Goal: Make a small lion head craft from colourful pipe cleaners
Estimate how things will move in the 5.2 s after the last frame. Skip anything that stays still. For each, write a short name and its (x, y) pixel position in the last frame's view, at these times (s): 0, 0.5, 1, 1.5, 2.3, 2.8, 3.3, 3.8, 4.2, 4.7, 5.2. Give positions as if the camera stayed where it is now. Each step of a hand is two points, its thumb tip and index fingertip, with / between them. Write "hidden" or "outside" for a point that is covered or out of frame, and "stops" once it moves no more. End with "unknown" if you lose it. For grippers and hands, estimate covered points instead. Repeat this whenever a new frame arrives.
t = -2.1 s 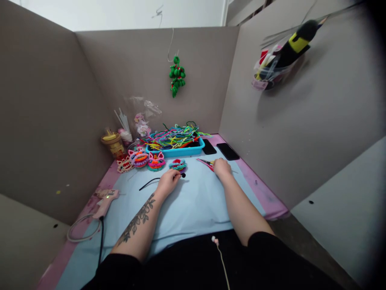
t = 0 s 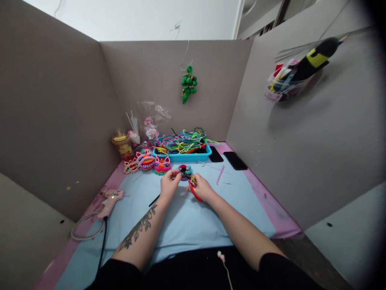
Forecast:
red and yellow scissors: (192, 186) (193, 186) (194, 188) (206, 171) (213, 174) stops
black pipe cleaner: (157, 198) (157, 198) (147, 202) (150, 196) (158, 193) (187, 178) (188, 178) (187, 180) (188, 180) (188, 179) (184, 177)
black pipe cleaner coil: (183, 173) (185, 173) (186, 186) stops
left hand: (189, 176)/(189, 175) (191, 178)/(190, 177) (187, 183)/(183, 182) (190, 188)/(188, 186) (194, 187)/(194, 187) (195, 184)/(196, 186) (196, 184)/(196, 185) (194, 185)/(195, 188) (195, 185)/(196, 188) (199, 184)/(199, 185) (193, 183)/(193, 184)
right hand: (196, 191)/(203, 185) (197, 189)/(204, 187) (194, 189)/(201, 193) (218, 179)/(217, 176) (197, 186)/(196, 187) (202, 178)/(204, 181) (204, 175)/(203, 175) (201, 182)/(199, 183) (203, 180)/(201, 182) (201, 175)/(203, 179) (203, 179)/(200, 176)

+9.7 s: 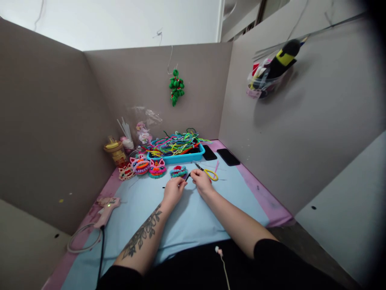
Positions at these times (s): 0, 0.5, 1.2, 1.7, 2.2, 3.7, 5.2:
right hand: (199, 175)/(201, 178) (202, 176)/(198, 173) (197, 176)/(199, 179) (197, 175)/(200, 178) (211, 175)/(211, 173) (195, 178)/(197, 181) (197, 177)/(195, 172)

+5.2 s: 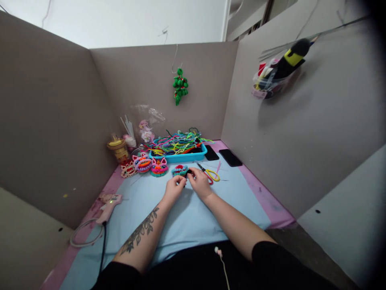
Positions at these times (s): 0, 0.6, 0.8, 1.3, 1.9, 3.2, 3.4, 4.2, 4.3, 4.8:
red and yellow scissors: (208, 173) (208, 173) (208, 173) (208, 173) (205, 172) (217, 164) (219, 163) (190, 187) stops
black pipe cleaner: (185, 176) (186, 176) (185, 176) (184, 176) (174, 175) (175, 175) (175, 174) (169, 170) (171, 170) (177, 176)
black pipe cleaner coil: (189, 172) (189, 172) (189, 172) (188, 172) (179, 173) (179, 173) (179, 173) (173, 165) (175, 166) (184, 171)
left hand: (194, 181)/(194, 186) (195, 182)/(195, 186) (194, 182)/(195, 186) (192, 182)/(193, 185) (184, 180)/(184, 184) (184, 181)/(184, 184) (184, 180)/(184, 183) (177, 175)/(179, 177) (179, 175)/(181, 178) (186, 179)/(187, 183)
right hand: (198, 176)/(197, 171) (199, 177)/(196, 172) (199, 176)/(196, 172) (197, 177)/(197, 170) (216, 175)/(218, 174) (223, 163)/(224, 164) (228, 161)/(229, 160) (191, 188)/(195, 192) (191, 187)/(195, 191) (192, 183)/(193, 189)

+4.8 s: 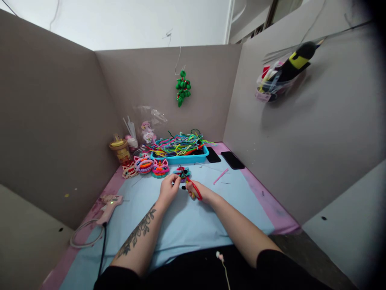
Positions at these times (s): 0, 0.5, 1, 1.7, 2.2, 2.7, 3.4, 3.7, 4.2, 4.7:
red and yellow scissors: (192, 187) (191, 188) (204, 171) (203, 173) stops
black pipe cleaner: (179, 177) (170, 185) (159, 175) (151, 192) stops
black pipe cleaner coil: (186, 172) (181, 179) (175, 186) (177, 181) (179, 178) (179, 176) (184, 180) (185, 181) stops
short pink pipe cleaner: (221, 176) (221, 176) (221, 176) (221, 176) (223, 166) (220, 163) (208, 168) stops
left hand: (188, 181)/(188, 185) (183, 183)/(184, 188) (172, 176)/(174, 177) (185, 189)/(186, 190) (188, 182)/(188, 181) (189, 181)/(188, 180) (193, 182)/(187, 182) (194, 185)/(189, 184) stops
right hand: (194, 185)/(194, 191) (197, 184)/(199, 195) (212, 177)/(213, 177) (216, 179)/(216, 175) (229, 169)/(228, 170) (229, 170)/(228, 172) (195, 183)/(193, 182) (195, 184)/(197, 183) (196, 187)/(196, 183) (195, 185)/(194, 184)

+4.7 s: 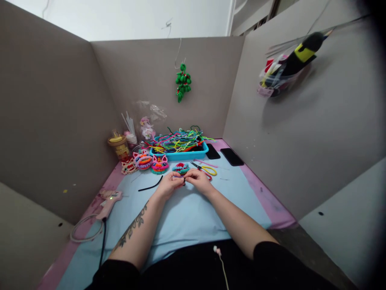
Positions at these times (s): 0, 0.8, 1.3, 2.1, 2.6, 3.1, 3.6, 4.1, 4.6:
black pipe cleaner coil: (184, 184) hidden hidden (182, 183) (180, 183) (180, 179) (182, 174) stops
black pipe cleaner coil: (184, 179) (186, 187) (186, 180) (177, 189) stops
left hand: (194, 182)/(189, 180) (197, 188)/(188, 185) (195, 183)/(188, 181) (183, 182)/(184, 182) (184, 186)/(186, 185) (188, 184)/(188, 185) (190, 177)/(189, 179) stops
right hand: (194, 181)/(193, 181) (195, 187)/(197, 179) (196, 183)/(198, 176) (193, 186)/(193, 184) (190, 188)/(190, 186) (192, 182)/(191, 182) (192, 179)/(190, 176) stops

